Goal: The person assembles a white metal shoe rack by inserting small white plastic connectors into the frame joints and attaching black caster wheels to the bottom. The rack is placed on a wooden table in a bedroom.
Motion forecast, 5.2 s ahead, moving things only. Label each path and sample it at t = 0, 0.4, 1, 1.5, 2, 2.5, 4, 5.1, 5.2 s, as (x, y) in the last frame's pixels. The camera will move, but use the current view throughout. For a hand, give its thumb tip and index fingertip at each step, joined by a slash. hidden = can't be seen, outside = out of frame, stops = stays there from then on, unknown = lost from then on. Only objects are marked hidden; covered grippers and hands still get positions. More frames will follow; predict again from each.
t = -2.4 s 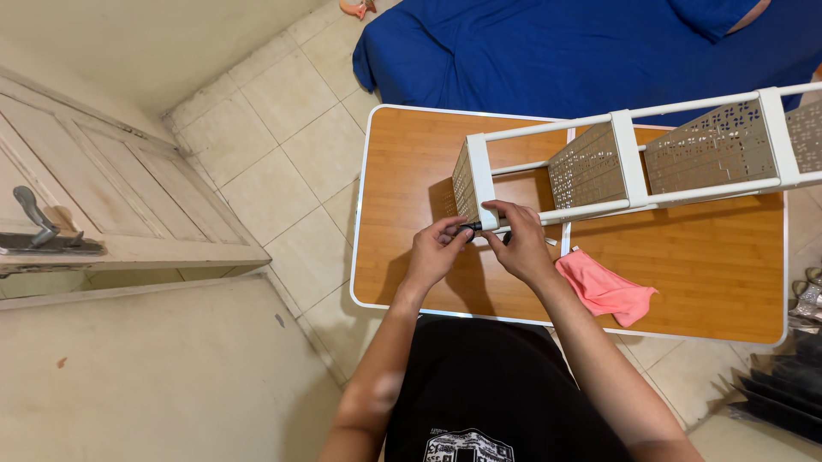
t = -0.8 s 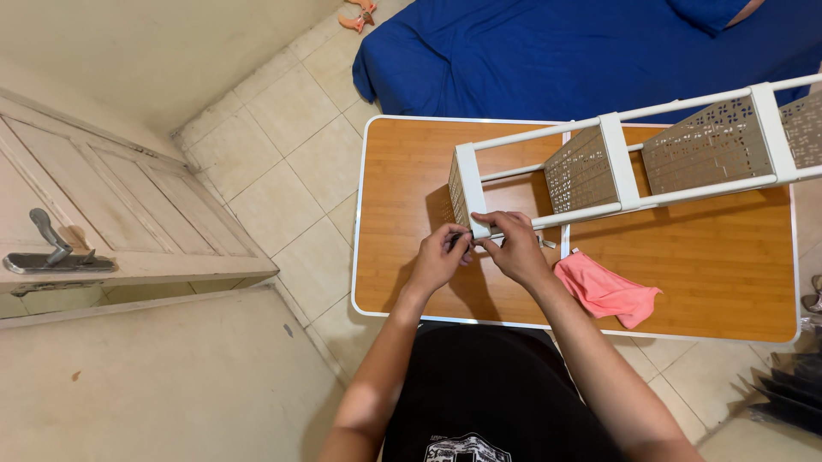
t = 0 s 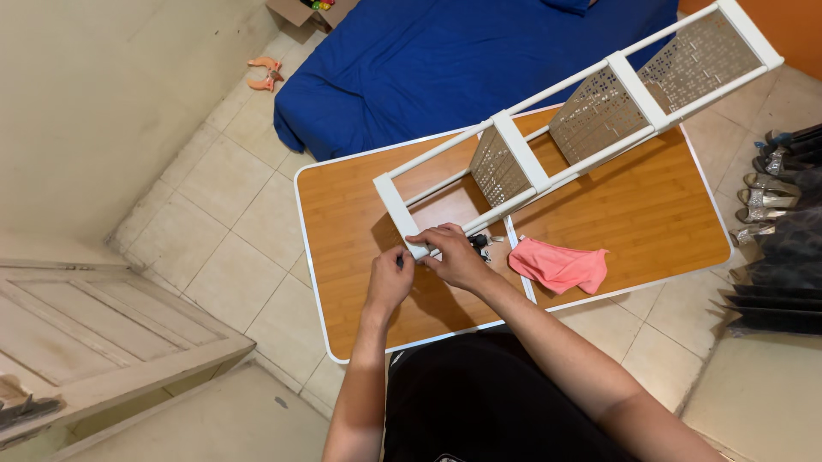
left hand: (408, 252)/(409, 261) (403, 254)/(406, 255) (411, 268)/(405, 249) (408, 267)/(390, 242) (398, 258)/(406, 252) (404, 263)/(400, 245) (381, 263)/(375, 246) (468, 294)/(472, 288) (475, 301)/(477, 295)
right hand: (421, 262)/(410, 240) (418, 261)/(409, 239) (419, 262)/(409, 239) (419, 263)/(409, 240) (419, 263)/(408, 241) (418, 261)/(409, 240) (445, 241)/(442, 220) (479, 289)/(472, 278) (480, 294)/(473, 283)

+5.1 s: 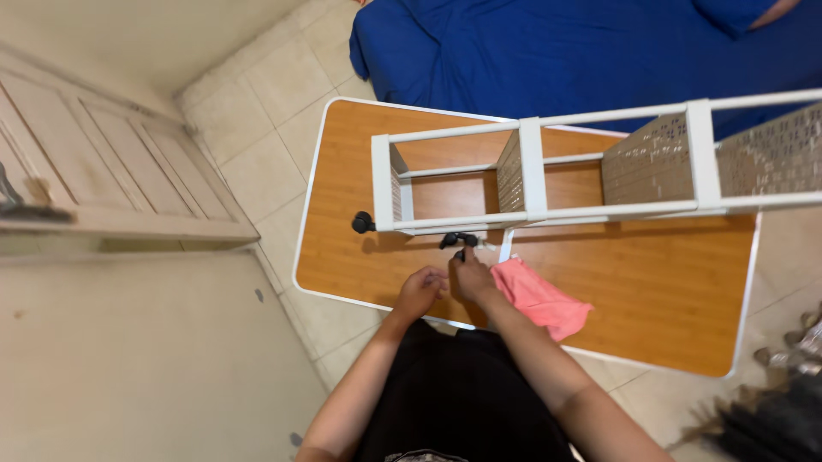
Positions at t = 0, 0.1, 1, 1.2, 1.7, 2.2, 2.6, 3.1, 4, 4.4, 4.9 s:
black caster wheel: (460, 255) (458, 264) (452, 269) (450, 273) (496, 298) (518, 329) (556, 358) hidden hidden (460, 349) (466, 338)
pink cloth: (542, 299) (542, 299) (554, 310) (545, 310) (499, 314) (528, 362) (546, 386) (514, 394) (422, 378) (429, 375) (452, 391)
left hand: (439, 282)/(446, 278) (442, 291)/(448, 286) (445, 277)/(450, 277) (443, 280)/(447, 281) (485, 298)/(491, 305) (533, 339)/(523, 338) (526, 328)/(531, 318) (523, 370)/(518, 345) outside/(392, 439) (437, 367)/(451, 325) (451, 350)/(447, 343)
right hand: (453, 282)/(453, 269) (451, 287)/(451, 275) (515, 285)/(538, 264) (540, 311)/(543, 310) (515, 301)/(511, 283) (541, 316)/(532, 317) (574, 383)/(554, 334) (529, 361)/(518, 340) (442, 344)/(436, 337) (459, 361)/(456, 313) (465, 341)/(462, 314)

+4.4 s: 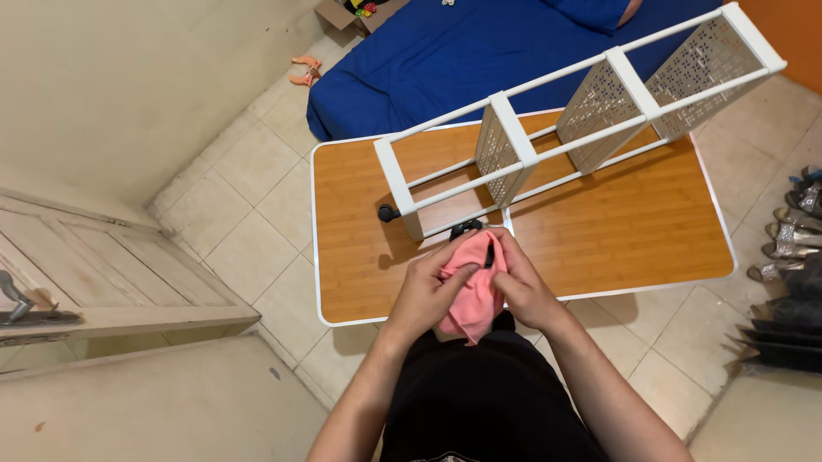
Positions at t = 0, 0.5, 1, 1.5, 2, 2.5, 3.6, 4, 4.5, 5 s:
black caster wheel: (489, 255) (491, 251) (484, 250) (466, 247) (454, 266) (453, 271) (445, 277) (465, 264) (499, 240) (501, 230)
pink cloth: (471, 287) (493, 300) (487, 295) (473, 298) (474, 298) (464, 301) (461, 308) (475, 297) (514, 275) (530, 290)
left hand: (475, 267)/(475, 232) (481, 262)/(476, 260) (464, 252)/(465, 246) (455, 257)/(453, 250) (427, 254)/(439, 252) (418, 268)/(425, 240) (450, 286)/(448, 261) (451, 266)/(461, 245) (499, 255)/(501, 229) (509, 240)/(501, 228)
right hand: (492, 274)/(475, 234) (490, 255)/(480, 237) (501, 265)/(479, 223) (477, 257)/(467, 232) (480, 265)/(456, 240) (480, 260)/(455, 247) (467, 268)/(460, 258) (491, 247)/(478, 244) (522, 224)/(514, 217) (528, 249)/(515, 240)

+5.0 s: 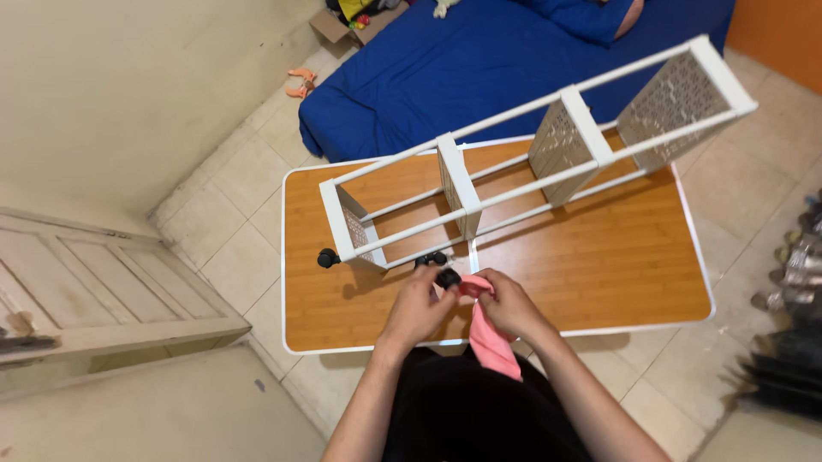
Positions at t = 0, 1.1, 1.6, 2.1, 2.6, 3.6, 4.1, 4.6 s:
black caster wheel: (447, 278) (313, 220) (329, 205) (334, 201) (326, 208) (328, 216) (313, 210) (318, 210)
pink cloth: (488, 330) (503, 280) stops
left hand: (454, 290)/(447, 275) (329, 225)/(327, 208) (341, 212)/(333, 192) (345, 209)/(340, 191) (339, 217)/(334, 199) (339, 220)/(340, 212) (332, 216)/(324, 201) (337, 217)/(332, 202)
right hand: (481, 293)/(469, 281) (369, 242)/(373, 223) (353, 225)/(360, 189) (352, 227)/(359, 191) (351, 233)/(358, 196) (343, 236)/(352, 207) stops

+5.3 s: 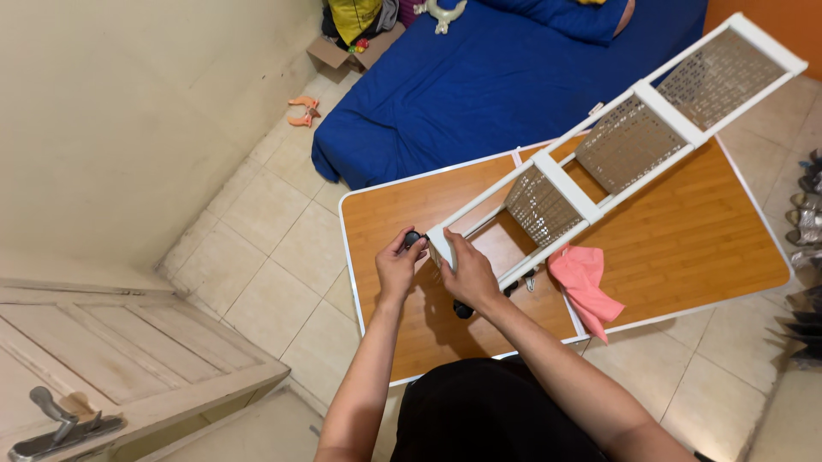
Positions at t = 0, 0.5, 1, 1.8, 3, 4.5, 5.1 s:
black caster wheel: hidden hidden hidden (527, 264) (544, 283) hidden hidden
pink cloth: (584, 285) (584, 285) (584, 285) (573, 266) (622, 278) (562, 392) (563, 461)
left hand: (421, 241)/(415, 227) (427, 243)/(415, 224) (412, 239)/(406, 225) (552, 298)/(546, 283) (534, 286)/(536, 282) (542, 406)/(537, 387) (563, 415)/(561, 393)
right hand: (444, 260)/(447, 229) (443, 262)/(449, 230) (506, 261)/(502, 242) (580, 313)/(584, 295) (641, 283)/(629, 281) (573, 394)/(569, 386) (574, 415)/(571, 389)

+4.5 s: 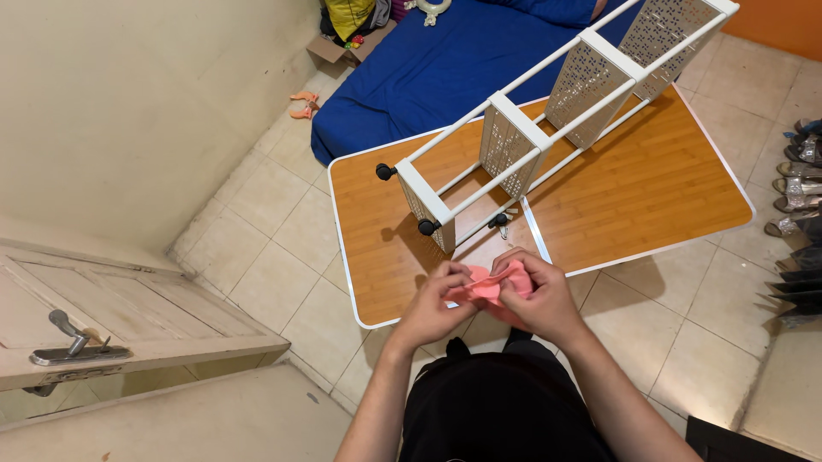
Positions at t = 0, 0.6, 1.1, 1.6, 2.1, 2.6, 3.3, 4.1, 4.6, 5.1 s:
pink cloth: (495, 287) (492, 341) (482, 332) (485, 335) (487, 332) (488, 337) (522, 270) (605, 265) (572, 236) (510, 254)
left hand: (479, 303)/(475, 288) (493, 303)/(493, 288) (487, 296)/(496, 299) (490, 302)/(494, 313) (483, 299)/(475, 313) (481, 300)/(491, 315) (496, 250)/(510, 245) (587, 228)/(580, 237) (552, 226)/(555, 206) (516, 271)/(505, 252)
right hand: (502, 285)/(498, 278) (500, 298)/(497, 277) (496, 295)/(492, 274) (503, 288)/(494, 285) (512, 286)/(498, 278) (528, 278)/(495, 284) (554, 244)/(557, 227) (610, 210)/(594, 221) (609, 201)/(574, 216) (529, 229)/(516, 248)

